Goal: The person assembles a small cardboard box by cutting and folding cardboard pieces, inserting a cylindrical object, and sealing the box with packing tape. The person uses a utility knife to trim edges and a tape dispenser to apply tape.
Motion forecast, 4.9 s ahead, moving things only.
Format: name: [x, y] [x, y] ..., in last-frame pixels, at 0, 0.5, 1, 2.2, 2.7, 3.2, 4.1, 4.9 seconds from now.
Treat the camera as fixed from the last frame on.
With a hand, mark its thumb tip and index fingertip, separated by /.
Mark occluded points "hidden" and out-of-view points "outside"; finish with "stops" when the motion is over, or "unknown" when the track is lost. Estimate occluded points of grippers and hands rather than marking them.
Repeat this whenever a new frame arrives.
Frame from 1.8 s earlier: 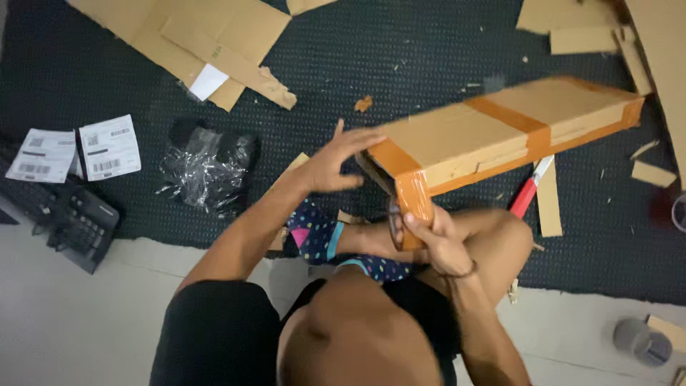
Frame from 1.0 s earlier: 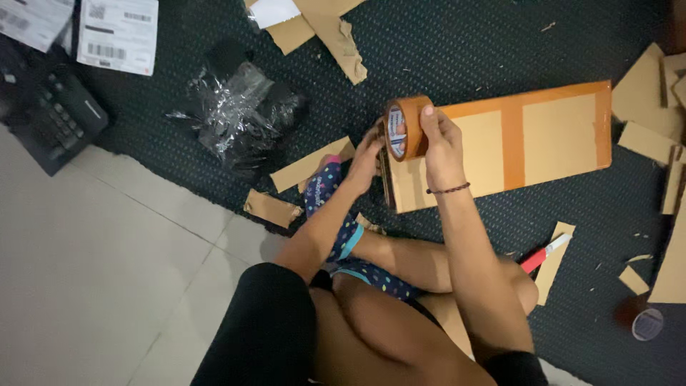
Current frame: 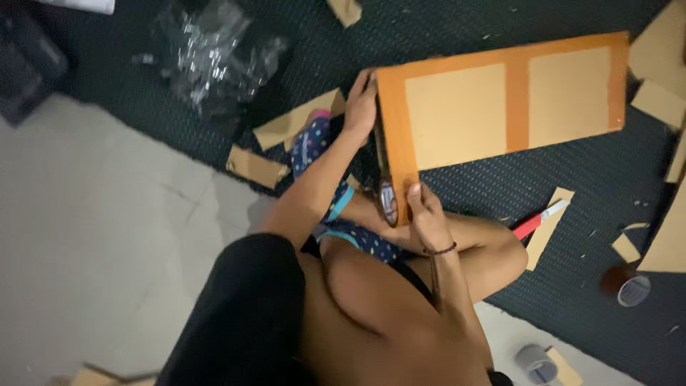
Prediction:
long taped cardboard box: [504, 102] [511, 92] [510, 85] [554, 128] [488, 54] [477, 52] [491, 63] [498, 87]
brown packing tape roll: [398, 202] [406, 191] [396, 180] [498, 244] outside [381, 78] [379, 168] [371, 174]
left hand: [373, 72]/[384, 71] [383, 52]/[393, 49] [389, 41]/[394, 35] [450, 173]/[500, 117] [367, 49]/[370, 31] [352, 50]/[372, 56] [357, 57]/[379, 60] [370, 138]/[343, 121]
right hand: [414, 184]/[401, 189] [426, 169]/[405, 182] [410, 161]/[393, 169] [566, 251]/[527, 231] outside [402, 36]/[383, 52] [389, 151]/[375, 156] [379, 146]/[393, 128]

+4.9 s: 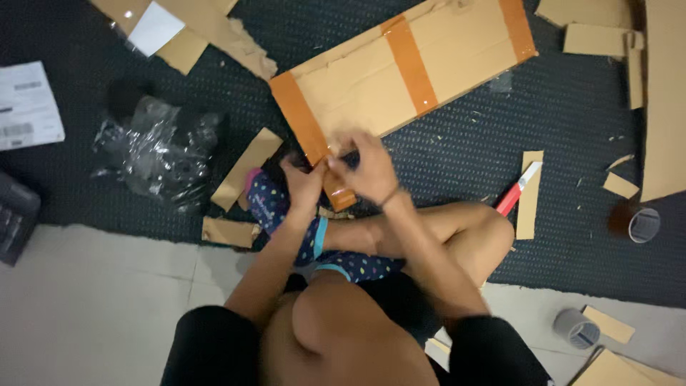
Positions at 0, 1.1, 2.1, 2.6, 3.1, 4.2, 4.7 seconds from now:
brown packing tape roll: [339, 190] [302, 185] [310, 168] [323, 198] [307, 228] [415, 123] [409, 120]
red utility knife: [519, 189] [519, 189] [352, 132] [376, 140] [417, 154] stops
left hand: [327, 156]/[300, 149] [288, 147]/[304, 160] [311, 144]/[313, 137] [317, 170]/[320, 169] [303, 193]/[306, 197] [427, 134]/[419, 93] [421, 129]/[421, 113]
right hand: [332, 162]/[339, 142] [481, 168]/[491, 164] [364, 145]/[368, 131] [385, 153]/[395, 142] [313, 155]/[304, 136] [405, 33]/[410, 29] [389, 41]/[393, 33]

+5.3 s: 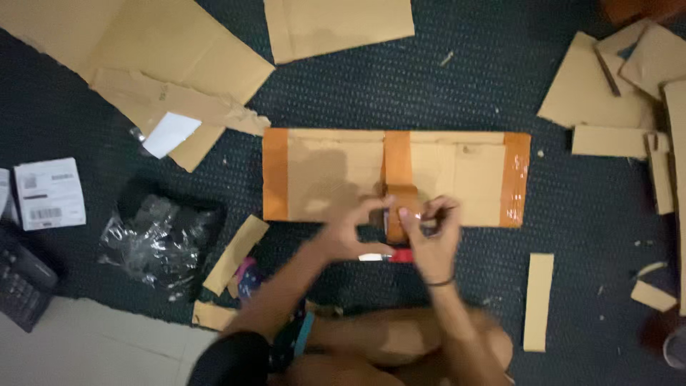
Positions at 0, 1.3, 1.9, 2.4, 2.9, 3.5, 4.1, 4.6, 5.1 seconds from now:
long taped cardboard box: [396, 177] [396, 158] [416, 211] [401, 156] stops
brown packing tape roll: [402, 217] [406, 247] [420, 268] [404, 124] [406, 234] [400, 234] [392, 242] stops
red utility knife: [399, 256] [399, 256] [399, 256] [399, 256] [399, 256] [399, 256] [399, 256] [407, 267] [440, 238]
left hand: [391, 255]/[390, 195] [382, 201]/[382, 139] [402, 204]/[401, 202] [378, 212]/[376, 139] [379, 206]/[384, 140] [407, 230]/[388, 207] [403, 209]/[412, 211] [404, 199]/[412, 207] [393, 215]/[400, 210]
right hand: [408, 205]/[429, 204] [421, 232]/[403, 236] [428, 254]/[416, 252] [421, 101]/[403, 112] [411, 211]/[402, 217] [417, 220]/[413, 225] [391, 211]/[392, 184] [416, 268]/[409, 248] [446, 235]/[450, 221]

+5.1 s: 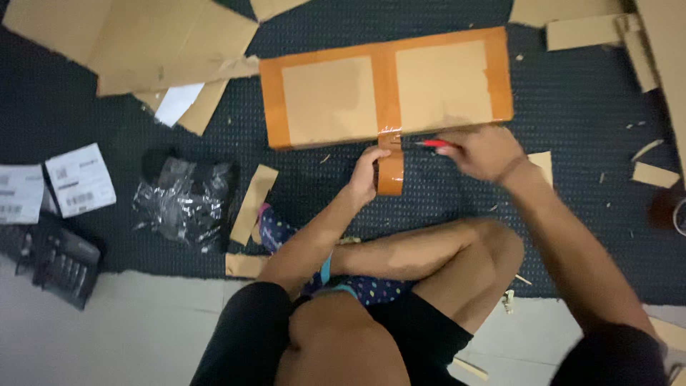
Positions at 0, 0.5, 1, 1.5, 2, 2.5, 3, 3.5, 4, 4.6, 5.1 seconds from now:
long taped cardboard box: [387, 89] [387, 89] [387, 89] [387, 89] [387, 89] [387, 89] [382, 88] [370, 61] [409, 107] [440, 251] [435, 283]
brown packing tape roll: [390, 173] [375, 220] [351, 226] [348, 226] [354, 224] [411, 177] [601, 224] [617, 221] stops
red utility knife: [434, 144] [440, 165] [462, 170] stops
long rectangular cardboard strip: [542, 182] [542, 182] [542, 182] [542, 182] [542, 182] [542, 182] [542, 182] [537, 196] [660, 195] hidden hidden
left hand: [390, 145]/[397, 141] [375, 189]/[383, 194] [335, 198]/[343, 205] [334, 197]/[345, 202] [343, 192]/[351, 190] [320, 149]/[320, 149] [288, 114]/[280, 117] [259, 68]/[240, 72] [318, 172]/[287, 119] [378, 350]/[349, 283] outside/[343, 369]
right hand: [442, 150]/[444, 140] [432, 167]/[440, 157] [376, 154]/[381, 106] [338, 95]/[367, 44] [347, 199]/[350, 181] [425, 165]/[427, 166] [586, 201]/[604, 186] [523, 194]/[541, 184] [592, 199]/[636, 139] outside/[475, 358] outside

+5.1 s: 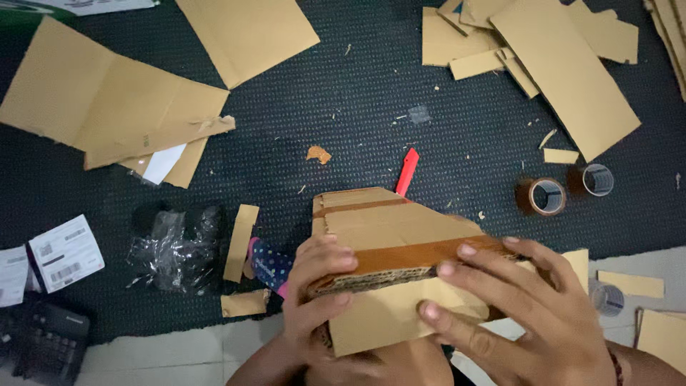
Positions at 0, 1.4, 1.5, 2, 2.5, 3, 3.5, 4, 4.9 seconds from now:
long taped cardboard box: [402, 244] [377, 224] [375, 218] [392, 211] [416, 202] [414, 198] [416, 209] [414, 216] [424, 220]
red utility knife: [406, 175] [406, 175] [406, 175] [406, 175] [398, 199] [509, 162] [585, 275] [568, 267] [641, 211]
long rectangular cardboard strip: [456, 303] [455, 261] [456, 254] [432, 197] [391, 140] [387, 136] [386, 175] [393, 200] [403, 181]
left hand: [373, 335]/[343, 293] [364, 331]/[315, 251] [367, 342]/[335, 254] [406, 256]/[422, 201] [406, 184]/[403, 140] [409, 177]/[407, 134] [419, 222]/[421, 175] [429, 251]/[431, 203] [443, 235]/[443, 191]
right hand: [447, 336]/[424, 311] [516, 277]/[511, 251] [518, 284]/[499, 266] [501, 236]/[496, 203] [399, 198]/[393, 189] [528, 150]/[522, 148] [563, 279]/[562, 289] [554, 296]/[576, 292] [642, 243]/[617, 243]

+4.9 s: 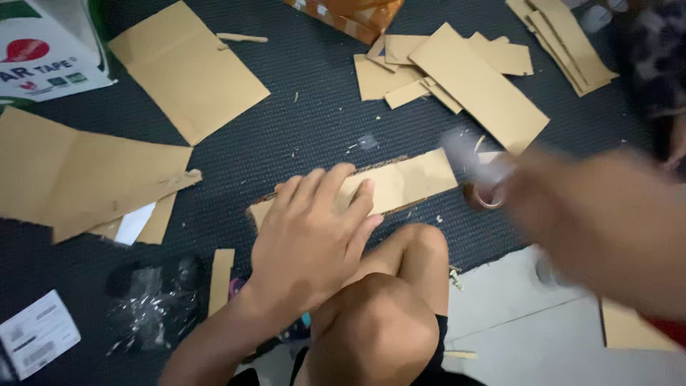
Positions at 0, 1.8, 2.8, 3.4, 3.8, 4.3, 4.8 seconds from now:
long taped cardboard box: [343, 200] [123, 173] [161, 191] stops
red utility knife: [488, 169] hidden [361, 216] [346, 212] [345, 205] [346, 210] [347, 216]
long rectangular cardboard strip: [356, 195] [388, 175] [308, 209] stops
left hand: [376, 220]/[369, 186] [197, 180]/[171, 155] [321, 206]/[324, 192] [322, 203]/[323, 195] [323, 203]/[325, 195] [328, 207]/[326, 193] [322, 200]/[321, 187]
right hand: [516, 198]/[506, 203] [394, 199]/[403, 196] [356, 223]/[358, 221] [341, 216]/[350, 215] [339, 210]/[350, 209] [342, 215]/[352, 213] [339, 220]/[351, 220]

